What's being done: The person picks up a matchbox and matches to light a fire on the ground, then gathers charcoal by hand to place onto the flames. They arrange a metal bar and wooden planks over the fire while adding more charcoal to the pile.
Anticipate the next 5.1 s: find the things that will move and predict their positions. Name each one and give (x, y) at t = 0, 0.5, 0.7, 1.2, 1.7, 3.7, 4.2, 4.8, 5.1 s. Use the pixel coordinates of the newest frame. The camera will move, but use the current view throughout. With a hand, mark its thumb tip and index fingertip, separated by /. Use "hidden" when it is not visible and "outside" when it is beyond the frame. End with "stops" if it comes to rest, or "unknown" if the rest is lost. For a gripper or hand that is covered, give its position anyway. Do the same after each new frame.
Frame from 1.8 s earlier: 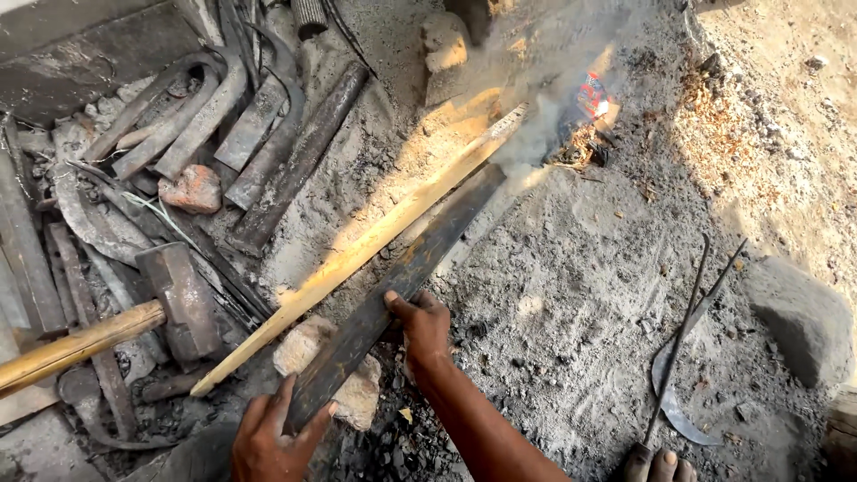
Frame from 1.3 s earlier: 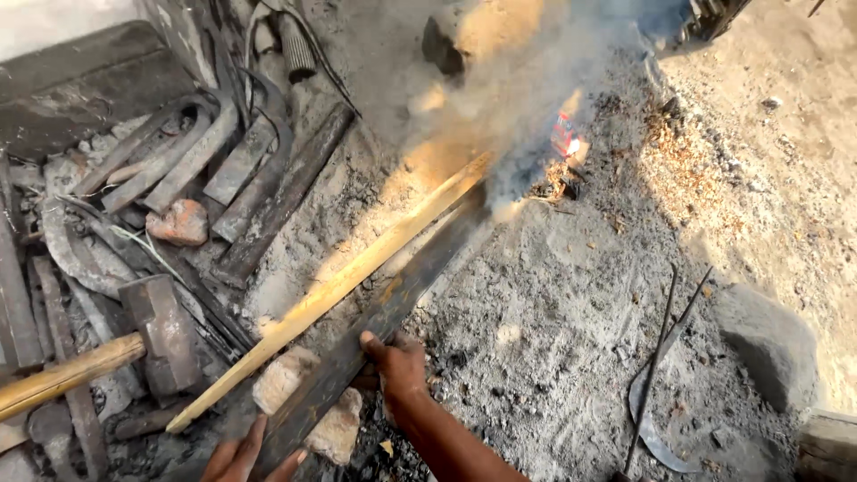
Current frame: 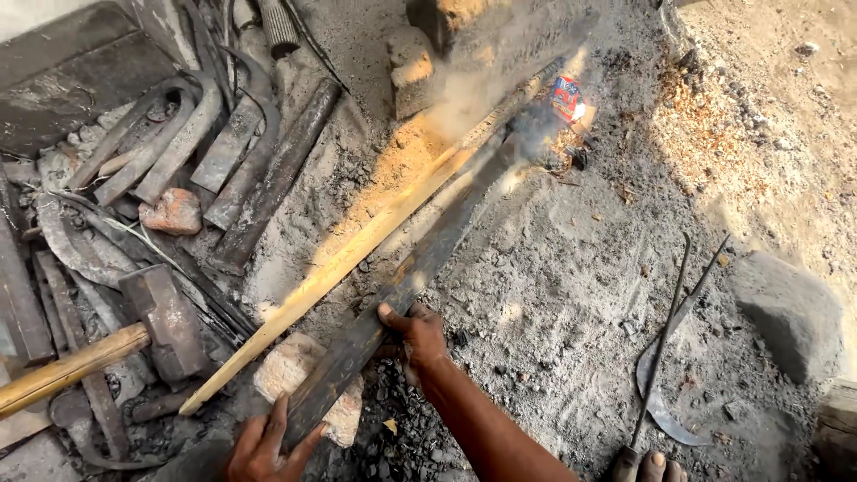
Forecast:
long dark flat metal bar: (395, 297) (373, 304) (391, 293) (385, 305) (381, 307) (353, 254) stops
left hand: (301, 439)/(302, 407) (297, 448)/(280, 413) (311, 440)/(290, 402) (305, 445)/(283, 406) (268, 425)/(241, 424) outside unknown
right hand: (381, 311)/(383, 312) (363, 314)/(368, 315) (378, 306)/(382, 309) (380, 311)/(383, 314) (335, 385)/(362, 361) outside/(602, 453) outside outside/(606, 479) (515, 399)/(508, 376)

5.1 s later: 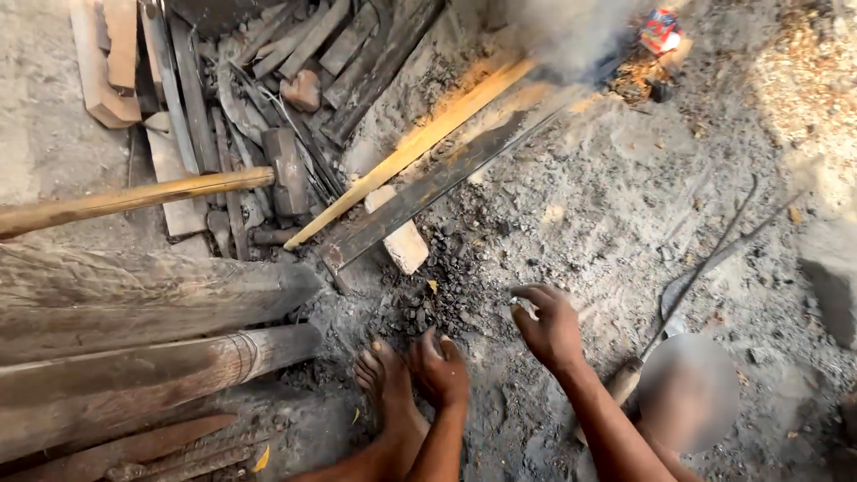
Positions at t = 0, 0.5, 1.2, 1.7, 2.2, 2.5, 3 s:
bunch of black charcoal pieces: (435, 297) (440, 264) (456, 280) (470, 283) (487, 297) (496, 306) (495, 301)
left hand: (450, 340)/(437, 332) (475, 278)/(440, 269) (445, 283)/(415, 269) (450, 278)/(417, 262) (450, 272)/(426, 272) (440, 315)/(426, 319) (447, 280)/(436, 277)
right hand: (516, 299)/(517, 284) (448, 250)/(437, 237) (479, 253)/(462, 244) (476, 280)/(459, 266) (494, 290)/(510, 259) (521, 359)/(563, 336) (533, 321)/(566, 286)

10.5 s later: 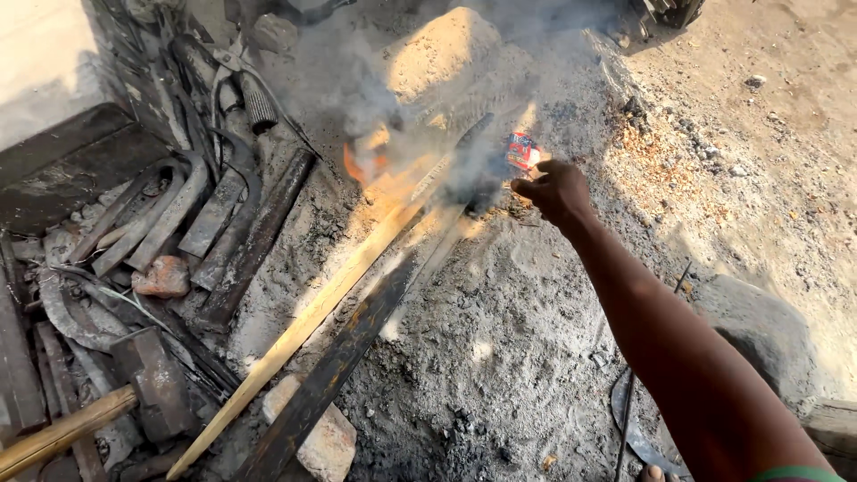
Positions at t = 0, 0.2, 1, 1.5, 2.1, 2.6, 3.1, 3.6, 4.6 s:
bunch of black charcoal pieces: (462, 449) (462, 449) (462, 449) (470, 474) (459, 447) (460, 434) (466, 429) (453, 422) (492, 337)
right hand: (518, 192)/(543, 174) (540, 307)/(549, 280) outside/(558, 477) outside outside/(508, 434) outside/(503, 451) (493, 463)/(511, 408) (463, 441)/(461, 397) (523, 327)/(501, 321)

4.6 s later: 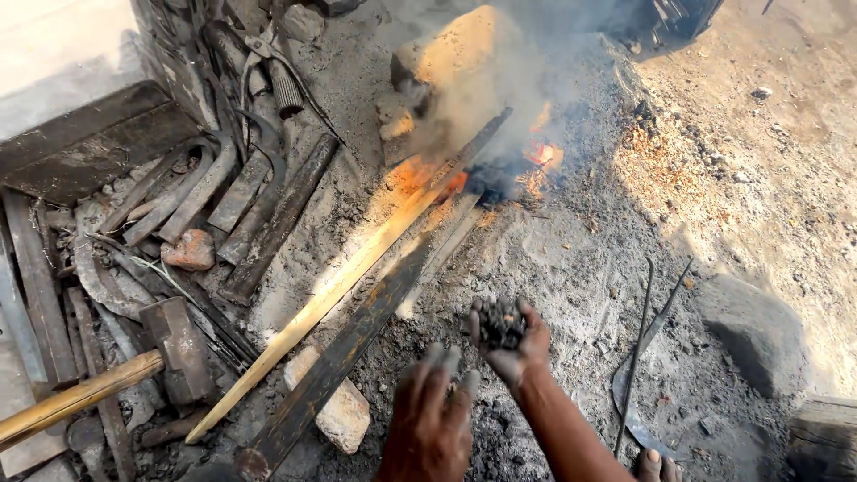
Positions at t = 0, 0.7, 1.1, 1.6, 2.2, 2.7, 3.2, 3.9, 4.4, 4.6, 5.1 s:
long pale wooden stick with charred tip: (355, 268) (340, 274) (321, 288) (595, 252) (600, 265) (602, 254) stops
bunch of black charcoal pieces: (499, 324) (476, 187) stops
left hand: (463, 409)/(467, 371) (274, 351)/(264, 332) (247, 344)/(237, 321) (467, 401)/(451, 354) (417, 443)/(409, 413) outside/(372, 461) outside/(403, 469) (402, 430)/(390, 393) (401, 428)/(404, 386) (408, 434)/(414, 408) outside/(503, 463)
right hand: (531, 306)/(511, 302) (510, 410)/(521, 390) (505, 432)/(521, 410) (474, 370)/(478, 350) (592, 303)/(609, 300) (525, 396)/(536, 364) (464, 460)/(476, 434) (472, 419)/(465, 393) (437, 423)/(433, 392) (433, 432)/(429, 412) (493, 410)/(478, 413)

